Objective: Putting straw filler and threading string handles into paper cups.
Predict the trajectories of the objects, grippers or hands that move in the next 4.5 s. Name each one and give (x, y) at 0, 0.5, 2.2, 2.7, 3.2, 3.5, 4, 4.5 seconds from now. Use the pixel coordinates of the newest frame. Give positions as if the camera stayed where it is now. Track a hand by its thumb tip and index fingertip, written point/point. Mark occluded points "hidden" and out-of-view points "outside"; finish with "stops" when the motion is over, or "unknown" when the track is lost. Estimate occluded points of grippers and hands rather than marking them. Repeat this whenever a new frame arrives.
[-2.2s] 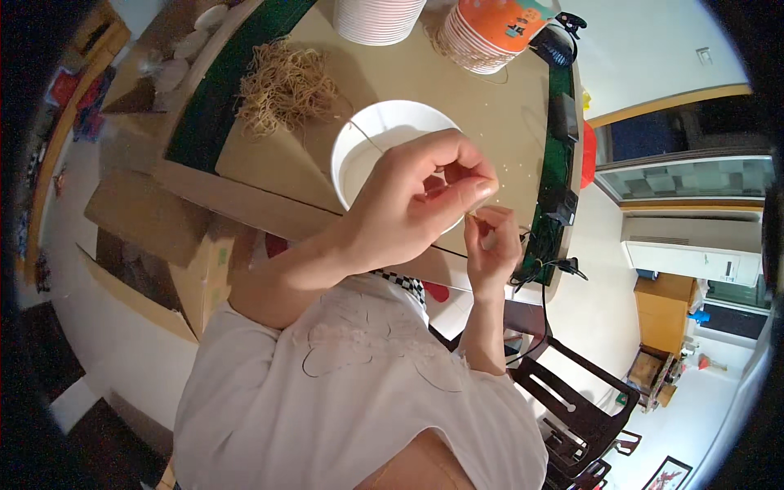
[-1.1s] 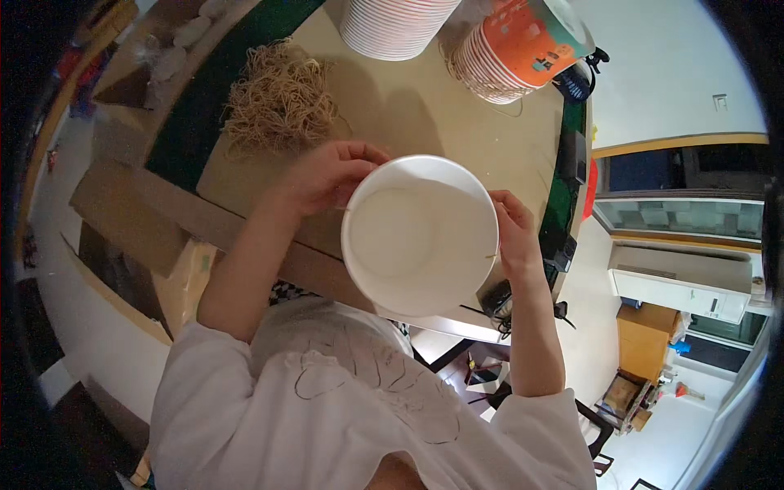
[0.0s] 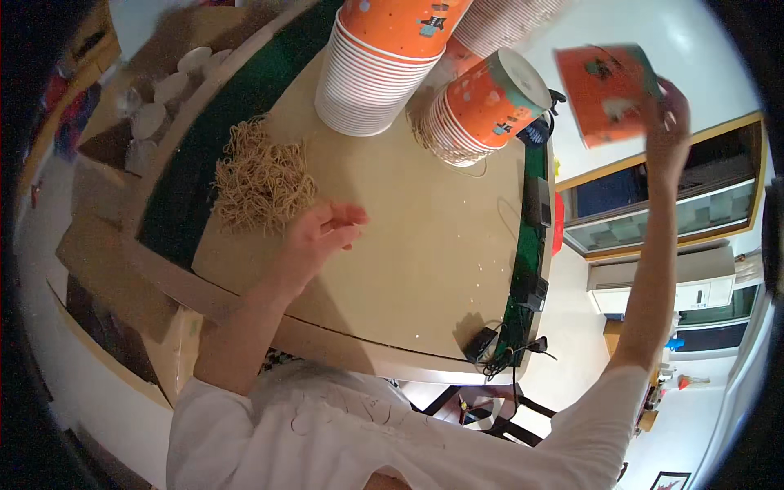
orange Halloween paper cup: (605, 93) (497, 89) (506, 147) stops
piece of tan twine: hidden hidden hidden (251, 80) (172, 341) (378, 347) (450, 330) (446, 352)
left hand: (354, 232)/(360, 216) (325, 22)/(327, 14) unknown
right hand: (640, 99)/(650, 81) (489, 90)/(491, 50) (526, 323)/(532, 305) (247, 139)/(249, 141) (284, 231)/(285, 188) (349, 363)/(368, 307) (445, 332)/(452, 332) (441, 353)/(448, 351)

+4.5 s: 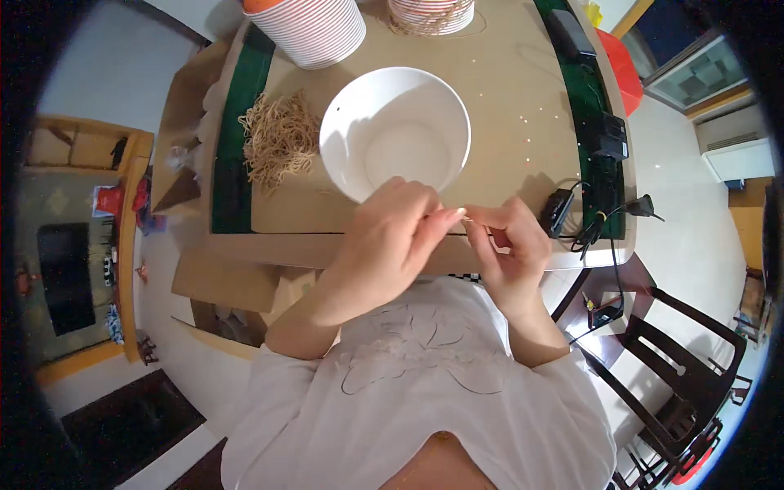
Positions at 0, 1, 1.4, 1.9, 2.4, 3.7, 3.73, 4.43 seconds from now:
orange Halloween paper cup: (396, 135) (399, 128) (401, 128) (401, 151) (404, 155) (385, 138) (385, 138) (382, 128)
piece of tan twine: (464, 217) (457, 175) (453, 169) (455, 165) (432, 190) (455, 157) (455, 155) (449, 143)
left hand: (447, 213)/(430, 219) (433, 161)/(442, 147) (434, 169)/(445, 155) (446, 148)/(441, 155) (437, 151)/(439, 152) (446, 187)/(441, 171) (445, 185)/(440, 170) (437, 169)/(443, 165)
right hand: (468, 222)/(468, 215) (464, 180)/(467, 177) (457, 176)/(462, 173) (421, 225)/(423, 217) (456, 157)/(455, 146) (465, 165)/(461, 152) (464, 162)/(460, 150) (460, 146)/(456, 140)

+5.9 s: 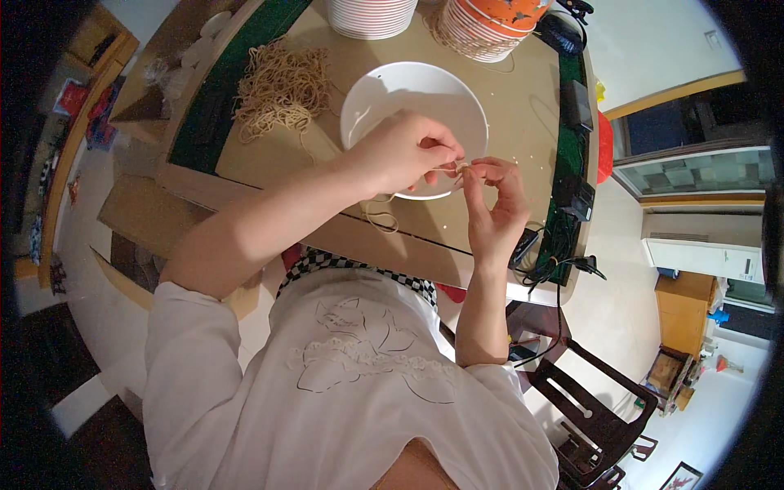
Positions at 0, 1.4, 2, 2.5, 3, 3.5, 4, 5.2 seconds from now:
orange Halloween paper cup: (414, 122) (422, 129) (422, 130) (400, 119) (442, 144) (437, 141) (427, 137) (412, 134)
piece of tan twine: (454, 168) (460, 157) (466, 157) (501, 199) (364, 188) (374, 174) (359, 157) (362, 156)
left hand: (454, 162)/(457, 163) (454, 148)/(450, 140) (453, 161)/(447, 157) (482, 192)/(474, 190) (342, 186)/(343, 186) (371, 190)/(376, 186) (348, 163)/(342, 157) (346, 153)/(350, 153)
right hand: (464, 176)/(470, 173) (460, 169)/(463, 168) (469, 168)/(473, 164) (471, 190)/(477, 174) (437, 206)/(434, 188) (408, 201)/(406, 178) (392, 190)/(397, 180) (377, 179)/(380, 171)

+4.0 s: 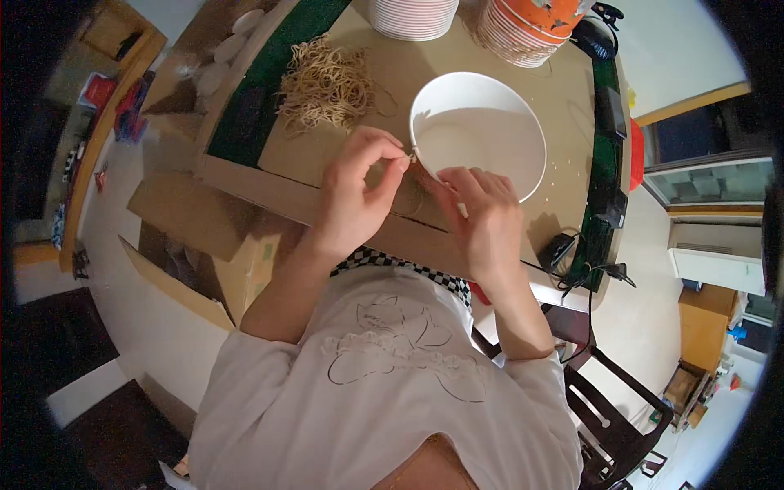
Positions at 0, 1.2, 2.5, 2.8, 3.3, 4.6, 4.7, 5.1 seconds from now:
orange Halloween paper cup: (478, 141) (473, 139) (466, 136) (465, 137) (462, 137) (455, 139) (447, 147) (414, 152)
piece of tan twine: (412, 157) (414, 156) (402, 153) (391, 153) (379, 148) (509, 205) (590, 216) (569, 237)
left hand: (400, 162)/(395, 156) (398, 153)/(402, 152) (385, 151)/(383, 146) (374, 154)/(369, 149) (353, 142)/(345, 140) (416, 196)/(424, 180) (395, 197)/(403, 185) (342, 158)/(359, 154)
right hand: (443, 190)/(449, 181) (428, 180)/(432, 172) (408, 165)/(417, 153) (407, 165)/(413, 148) (404, 165)/(404, 153) (577, 228)/(574, 209) (614, 231)/(613, 207) (637, 242)/(639, 230)

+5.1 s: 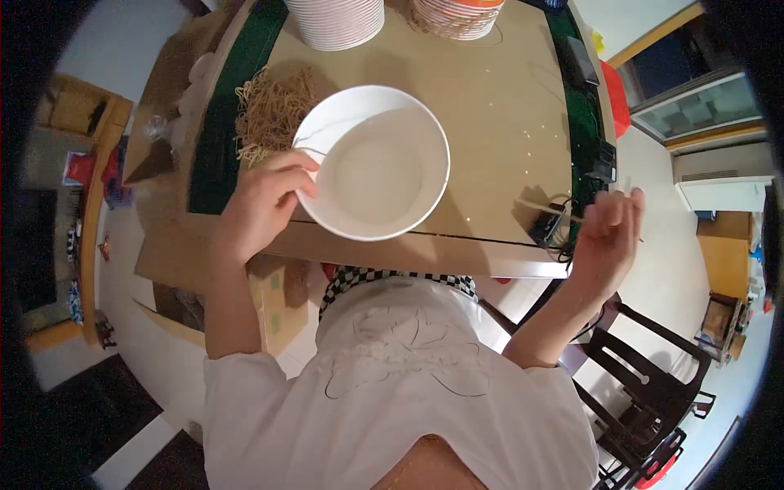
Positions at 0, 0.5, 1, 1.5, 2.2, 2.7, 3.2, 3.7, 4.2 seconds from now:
orange Halloween paper cup: (371, 163) (374, 154) (374, 154) (376, 159) (374, 161) (374, 161) (372, 163) (369, 164) (355, 148)
piece of tan twine: (551, 211) (434, 237) (440, 226) (446, 212) (441, 218) (439, 212) (438, 214) (441, 198) (420, 187)
left hand: (299, 191)/(311, 184) (426, 212)/(439, 194) (432, 199)/(426, 196) (441, 204)/(439, 201) (438, 199)/(430, 194) (436, 189)/(427, 198) (433, 192)/(425, 199) (435, 186)/(427, 171) (395, 197)/(402, 162)
right hand: (628, 201)/(628, 186) (476, 217)/(487, 199) (456, 226)/(460, 219) (448, 217)/(455, 204) (443, 213)/(447, 199) (444, 204)/(452, 193) (446, 205)/(452, 193) (448, 196)/(451, 188) (427, 189)/(434, 181)

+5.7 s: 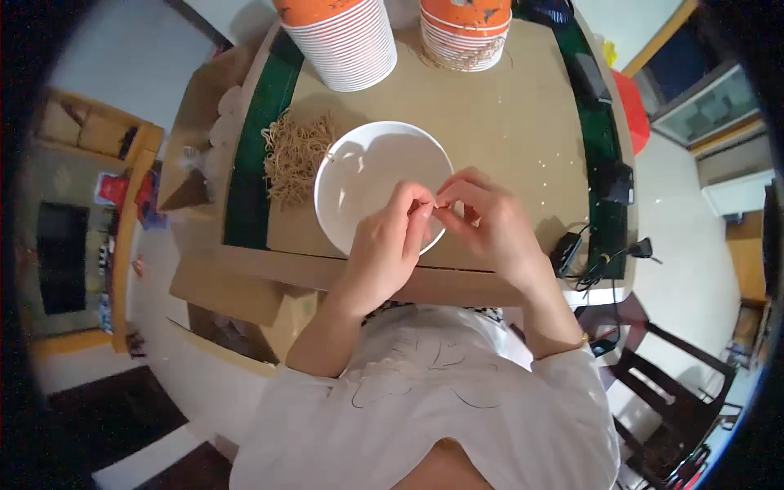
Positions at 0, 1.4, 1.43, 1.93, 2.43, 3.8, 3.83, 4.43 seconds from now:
orange Halloween paper cup: (383, 187) (396, 212) (396, 212) (400, 198) (404, 195) (384, 206) stops
piece of tan twine: (436, 206) (458, 240) (454, 242) (461, 227) (464, 227) (453, 220) (451, 219) (444, 217)
left hand: (427, 207)/(425, 203) (439, 258)/(433, 254) (443, 253)/(433, 250) (438, 246)/(440, 247) (452, 238)/(449, 228) (442, 222)/(441, 217) (442, 223)/(440, 215) (431, 220)/(435, 215)
right hand: (443, 213)/(443, 200) (456, 240)/(457, 233) (459, 239)/(459, 231) (468, 220)/(465, 217) (465, 212)/(462, 214) (466, 224)/(462, 214) (464, 223)/(460, 214) (451, 225)/(454, 219)

